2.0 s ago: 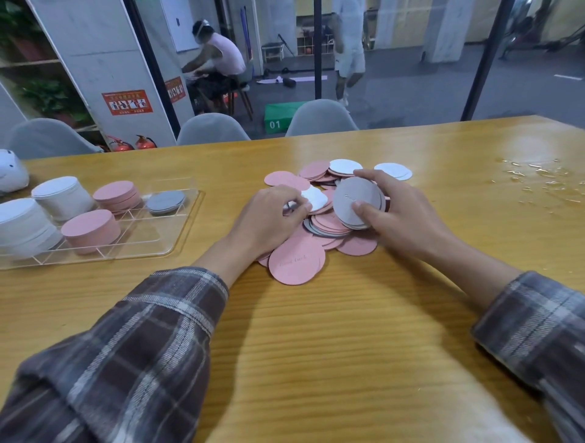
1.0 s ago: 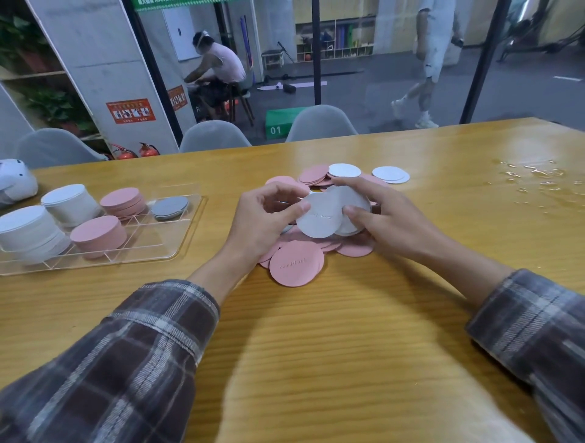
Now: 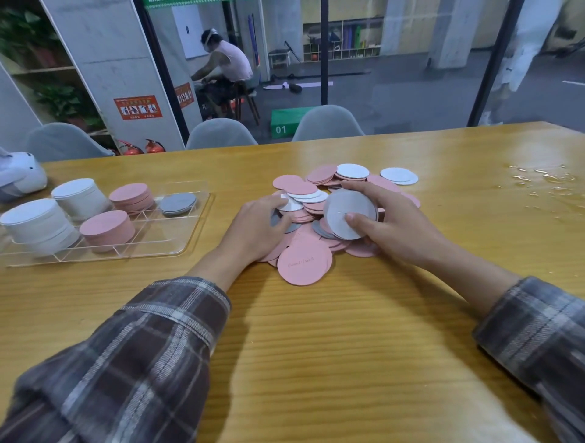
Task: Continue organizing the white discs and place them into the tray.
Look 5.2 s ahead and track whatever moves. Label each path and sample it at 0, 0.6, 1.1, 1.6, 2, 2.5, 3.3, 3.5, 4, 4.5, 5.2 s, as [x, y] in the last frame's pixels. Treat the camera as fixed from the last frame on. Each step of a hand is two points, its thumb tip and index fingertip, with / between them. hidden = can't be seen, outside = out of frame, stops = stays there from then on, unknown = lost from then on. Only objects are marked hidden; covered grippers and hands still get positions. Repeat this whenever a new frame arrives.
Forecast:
white disc: [290, 203] [294, 213] [290, 216] [314, 226] [329, 219] hidden hidden hidden hidden hidden hidden
white disc: [305, 194] [305, 194] [305, 194] [305, 194] [305, 195] [305, 196] [310, 215] [309, 218] [300, 212] [303, 223] [326, 223]
white disc: [314, 198] [314, 198] [314, 198] [313, 199] [313, 199] [312, 199] [316, 218] [314, 223] [311, 229] stops
left hand: [288, 213]/[286, 204] [299, 227]/[287, 221] [296, 222]/[287, 208] [300, 222]/[297, 214] [320, 215]/[311, 203] [313, 206]/[310, 194] [306, 236]/[311, 223] [300, 225]/[303, 222] [304, 226]/[300, 213] [304, 231]/[300, 211] [319, 220]/[316, 195]
right hand: [348, 216]/[342, 184] [349, 215]/[343, 183] [347, 214]/[343, 181] [343, 213]/[333, 183] [338, 217]/[334, 185] [356, 207]/[353, 181] [360, 207]/[357, 182] [360, 207]/[357, 181] [357, 207]/[354, 178] [355, 207]/[350, 178] [341, 215]/[334, 184]

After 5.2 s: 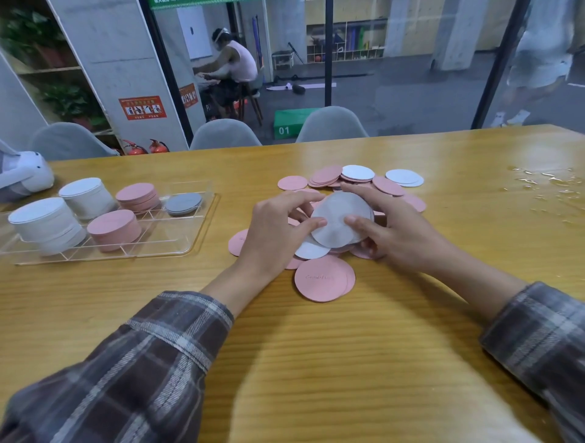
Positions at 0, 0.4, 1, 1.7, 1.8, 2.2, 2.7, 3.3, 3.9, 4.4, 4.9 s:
stack of white discs: [346, 218] [344, 221] [349, 216] [331, 225] [327, 227] [311, 209] [306, 214] [305, 214] [299, 217] [222, 216] [104, 196]
white disc: [312, 248] [312, 248] [302, 235] [320, 225] hidden hidden hidden hidden hidden hidden hidden
left hand: [325, 222]/[322, 196] [314, 213]/[317, 207] [302, 220]/[301, 213] [315, 214]/[304, 208] [319, 216]/[307, 209] [300, 213]/[300, 188] [289, 215]/[289, 186] [286, 217]/[281, 191] [279, 218]/[284, 200] [202, 216]/[206, 206] [80, 194]/[85, 189]
right hand: [348, 217]/[340, 186] [346, 225]/[340, 188] [351, 216]/[343, 183] [331, 231]/[326, 193] [325, 235]/[323, 193] [319, 214]/[316, 192] [313, 219]/[316, 186] [317, 221]/[326, 188] [312, 216]/[313, 206] [235, 212]/[239, 207] [117, 191]/[128, 184]

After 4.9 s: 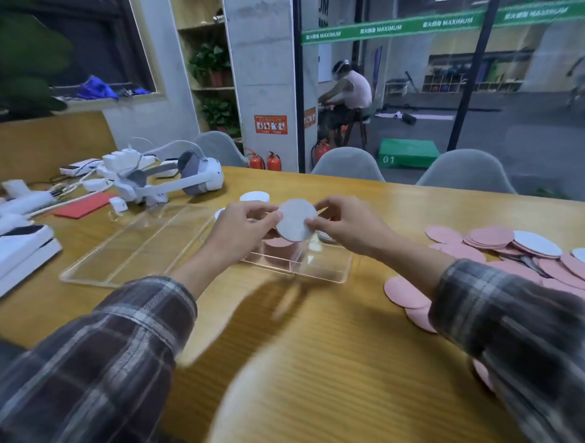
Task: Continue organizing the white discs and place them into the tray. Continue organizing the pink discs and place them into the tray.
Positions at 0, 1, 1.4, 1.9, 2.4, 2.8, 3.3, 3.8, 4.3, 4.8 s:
stack of white discs: [296, 220] [254, 192] stops
stack of pink discs: hidden hidden hidden hidden hidden hidden [433, 293] [468, 288] [478, 284] [468, 293]
pink disc: [424, 318] [424, 318] [424, 318] [424, 318] [424, 318] [424, 318] [424, 318] [427, 309] [432, 304] [458, 293]
left hand: [277, 213]/[281, 210] [241, 181]/[240, 194] [237, 184]/[246, 189] [245, 176]/[250, 168] [387, 225]/[388, 218] [429, 298]/[415, 272] [421, 279]/[428, 270] [436, 314]/[426, 293] [428, 308]/[441, 282] [454, 288]/[457, 268]
right hand: [307, 218]/[311, 211] [269, 184]/[271, 199] [255, 206]/[263, 195] [273, 198]/[282, 178] [407, 240]/[409, 225] [460, 294]/[457, 279] [448, 300]/[447, 274] [470, 286]/[475, 288] [482, 280]/[483, 284] [474, 289]/[475, 293]

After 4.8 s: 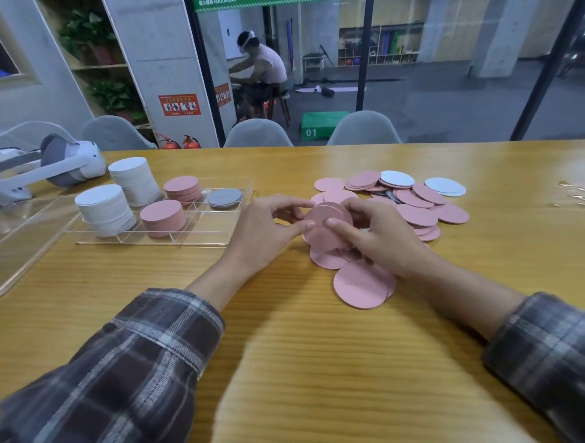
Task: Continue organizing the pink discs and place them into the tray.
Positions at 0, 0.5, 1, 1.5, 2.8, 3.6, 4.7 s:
stack of pink discs: [328, 226] [371, 227] [377, 237] [370, 238] [369, 239] [387, 229] [380, 227]
pink disc: [360, 285] [360, 285] [360, 284] [360, 241] hidden hidden hidden
pink disc: [390, 282] [390, 282] [390, 282] [390, 282] [371, 242] hidden hidden
left hand: [317, 224]/[318, 205] [347, 224]/[342, 217] [353, 286]/[350, 263] [349, 237]/[346, 226] [353, 241]/[353, 222] [341, 248]/[346, 243] [339, 248]/[350, 219]
right hand: [331, 220]/[334, 224] [372, 227]/[372, 223] [379, 236]/[375, 226] [374, 227]/[366, 229] [373, 230]/[365, 229] [392, 225]/[386, 221] [393, 221]/[377, 212]

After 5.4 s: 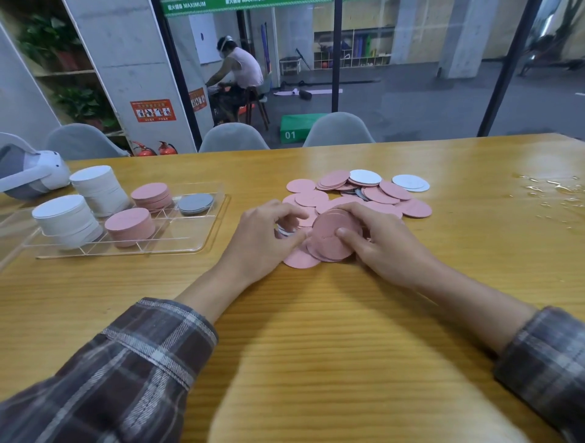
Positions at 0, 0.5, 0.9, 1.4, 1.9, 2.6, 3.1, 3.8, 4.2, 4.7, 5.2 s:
stack of pink discs: [336, 234] [343, 229] [344, 229] [336, 235] [353, 224] [351, 224] [349, 226] [341, 233] [331, 238] [343, 229] [345, 229]
pink disc: [301, 257] [298, 257] [297, 252] [331, 240] hidden hidden hidden hidden hidden hidden hidden
pink disc: [322, 254] [322, 254] [322, 254] [325, 254] [328, 254] [314, 263] [312, 263] [319, 238] hidden hidden hidden
left hand: [311, 233]/[307, 218] [301, 265]/[300, 239] [290, 238]/[293, 231] [321, 230]/[316, 222] [326, 253]/[311, 235] [306, 269]/[309, 248] [321, 275]/[312, 246] [310, 241]/[310, 222] [320, 237]/[318, 212] [303, 242]/[280, 225] [302, 261]/[289, 232]
right hand: [341, 229]/[331, 213] [350, 226]/[340, 211] [351, 221]/[338, 212] [337, 230]/[328, 216] [356, 220]/[349, 205] [354, 221]/[344, 206] [353, 223]/[342, 206] [348, 218]/[329, 207] [334, 234]/[325, 211] [348, 226]/[338, 200] [350, 226]/[339, 201]

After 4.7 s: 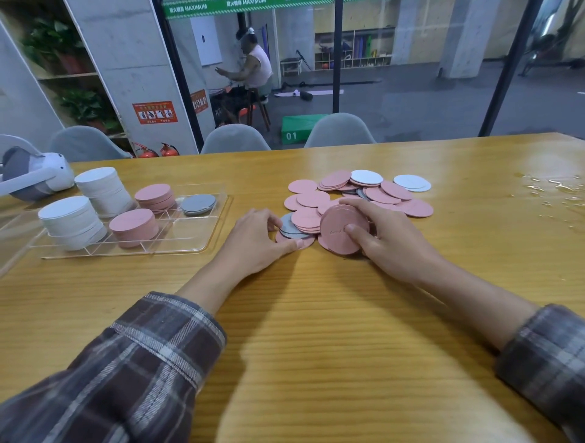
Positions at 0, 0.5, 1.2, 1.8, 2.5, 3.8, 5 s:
stack of pink discs: [345, 229] [346, 229] [345, 229] [355, 222] [355, 221] [349, 224] [339, 232]
pink disc: [296, 241] [302, 251] [325, 238] hidden hidden hidden hidden
pink disc: [308, 217] [308, 217] [309, 218] [310, 219] [309, 239] [302, 245] [337, 233]
left hand: [305, 242]/[282, 225] [305, 260]/[291, 231] [310, 227]/[310, 225] [310, 229]/[310, 216] [309, 243]/[308, 219] [306, 239]/[298, 232] [322, 226]/[318, 216]
right hand: [350, 226]/[339, 201] [351, 226]/[341, 201] [354, 220]/[336, 207] [358, 221]/[348, 203] [361, 219]/[351, 197] [352, 222]/[344, 196] [340, 230]/[334, 200]

